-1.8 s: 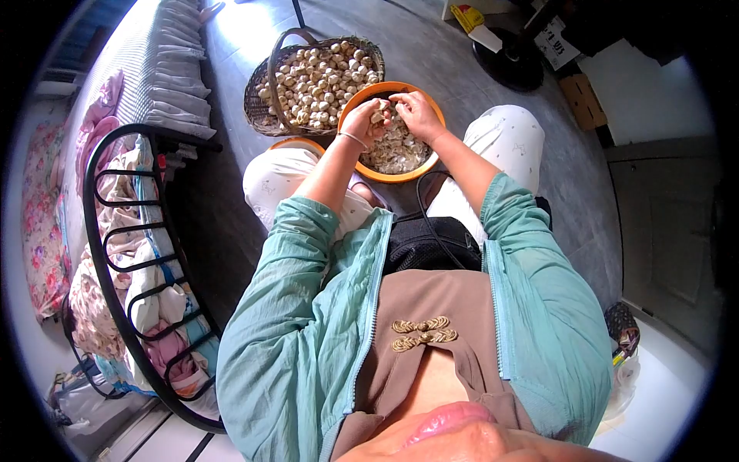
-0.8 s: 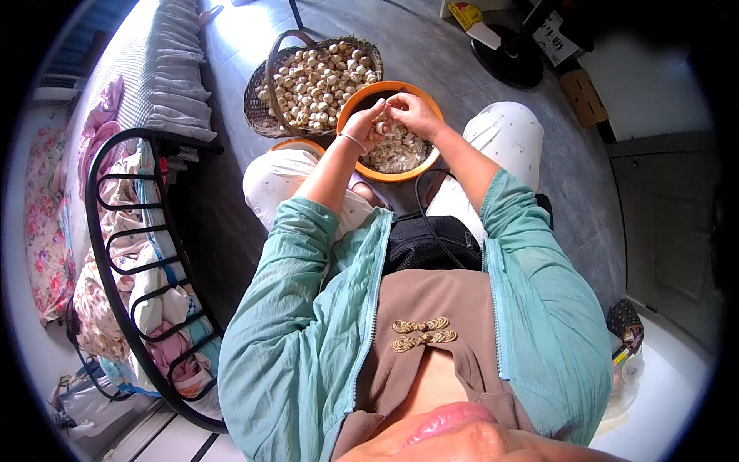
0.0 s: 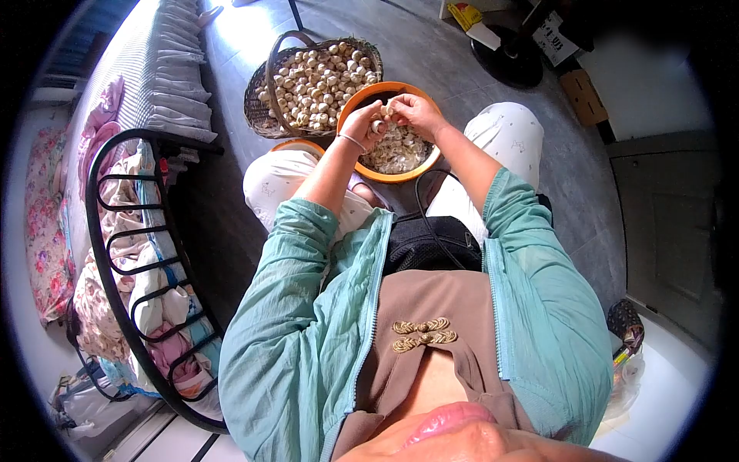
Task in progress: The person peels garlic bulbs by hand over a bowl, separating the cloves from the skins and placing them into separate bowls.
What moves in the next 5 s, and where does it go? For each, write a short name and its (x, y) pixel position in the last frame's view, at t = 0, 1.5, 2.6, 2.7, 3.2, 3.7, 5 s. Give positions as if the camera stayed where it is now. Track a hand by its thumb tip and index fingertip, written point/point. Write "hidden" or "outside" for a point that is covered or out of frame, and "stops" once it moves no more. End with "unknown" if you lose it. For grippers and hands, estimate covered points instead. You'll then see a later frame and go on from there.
small garlic bulb broken into cloves: (382, 119) (275, 95) hidden hidden hidden hidden hidden
black smartphone: hidden hidden (302, 255) (300, 257) (295, 255) (302, 267) (316, 281)
left hand: (381, 100)/(387, 108) (262, 80)/(277, 78) (277, 247)/(273, 250) (288, 253)/(280, 260) (301, 252)/(290, 264) (305, 257)/(297, 275) (324, 293)/(322, 296)
right hand: (391, 97)/(387, 99) (398, 85)/(391, 79) (404, 113)/(401, 111) (406, 115)/(402, 114) (426, 124)/(422, 123) (423, 125)/(420, 124) (404, 133)/(401, 133)

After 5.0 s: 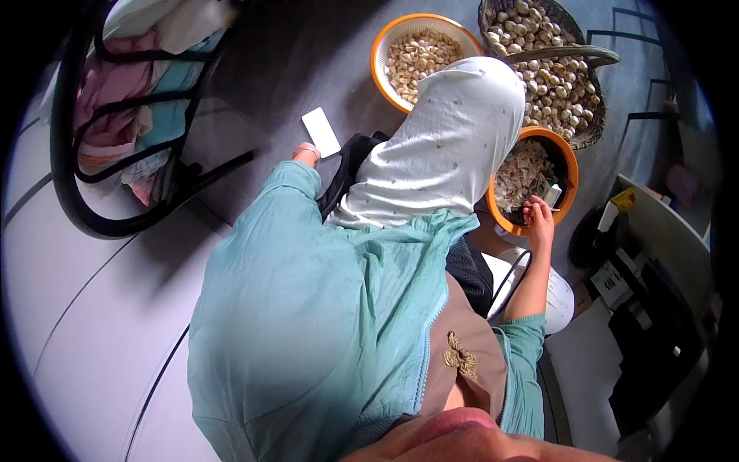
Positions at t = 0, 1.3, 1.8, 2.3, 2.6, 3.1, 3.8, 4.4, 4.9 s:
left hand: (314, 148)/(308, 146) (582, 134)/(576, 117) (546, 98)/(553, 90) (564, 115)/(577, 112) (566, 120)/(575, 116) (580, 132)/(598, 127) (563, 119)/(570, 120) (572, 133)/(577, 126) (559, 74)/(560, 53)
right hand: (536, 200)/(533, 193) (570, 208)/(570, 202) (571, 210)/(573, 200) stops

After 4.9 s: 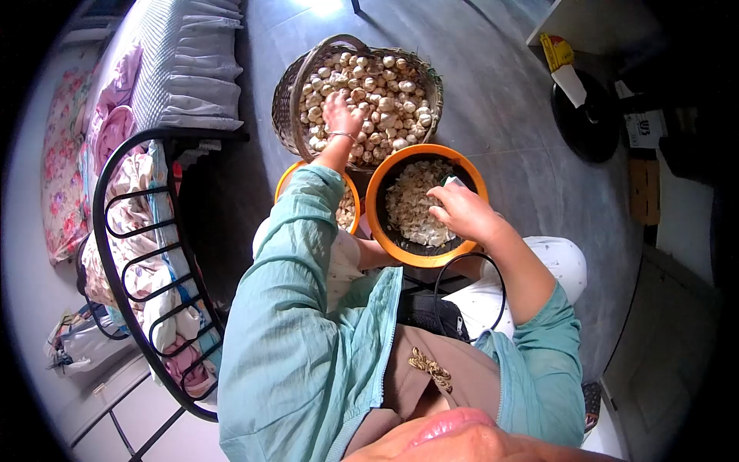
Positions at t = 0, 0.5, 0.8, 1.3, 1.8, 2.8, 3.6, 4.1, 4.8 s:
whole white garlic bulb: hidden hidden hidden (347, 96) (411, 212) (426, 226) (423, 225) (423, 222) (437, 209)
left hand: (351, 104)/(333, 92) (322, 96)/(307, 89) (325, 96)/(311, 89) (351, 85)/(351, 95) (406, 185)/(414, 209) (427, 235)/(413, 226) (432, 233)/(415, 226) (431, 223)/(417, 219) (421, 207)/(415, 201)

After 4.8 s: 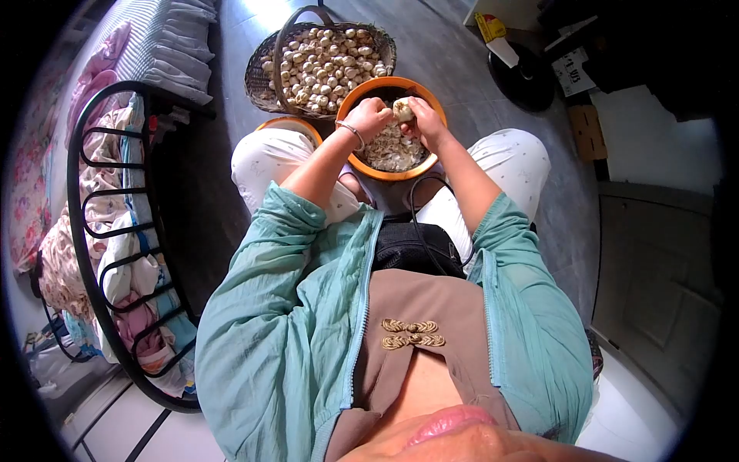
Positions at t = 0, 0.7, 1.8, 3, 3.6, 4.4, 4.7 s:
left hand: (389, 108)/(383, 110) (394, 112)/(383, 117) (376, 103)/(377, 113) (401, 95)/(395, 112) (384, 90)/(388, 98) (390, 86)/(388, 103) (390, 90)/(384, 102)
right hand: (408, 97)/(397, 97) (395, 102)/(389, 103) (409, 96)/(394, 91) (405, 92)/(395, 88) (411, 90)/(392, 87) (400, 96)/(397, 87) (390, 103)/(387, 88)

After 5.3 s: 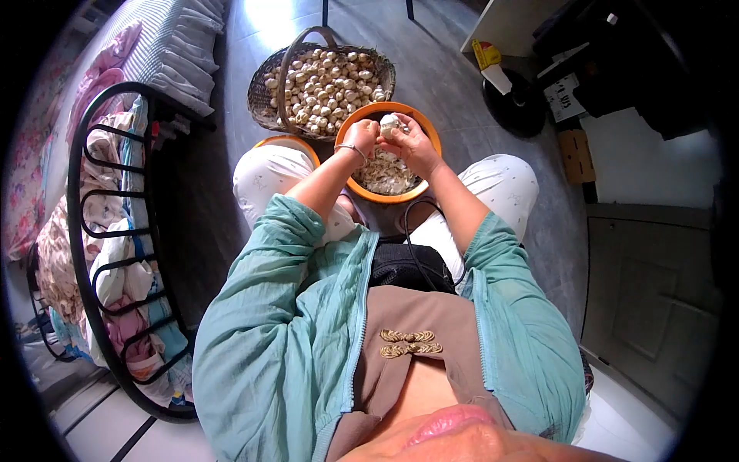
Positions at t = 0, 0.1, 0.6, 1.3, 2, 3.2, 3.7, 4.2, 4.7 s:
left hand: (380, 121)/(380, 128) (381, 130)/(378, 134) (402, 124)/(383, 124) (383, 116)/(388, 134) (401, 117)/(391, 129) (394, 116)/(390, 127) (383, 104)/(390, 114) (393, 115)/(392, 117) (384, 128)/(380, 129)
right hand: (395, 126)/(393, 114) (399, 123)/(397, 114) (403, 119)/(392, 118) (402, 119)/(389, 119) (406, 118)/(392, 119) (405, 117)/(396, 109) (411, 116)/(400, 107) (406, 120)/(394, 111) (407, 121)/(401, 107)

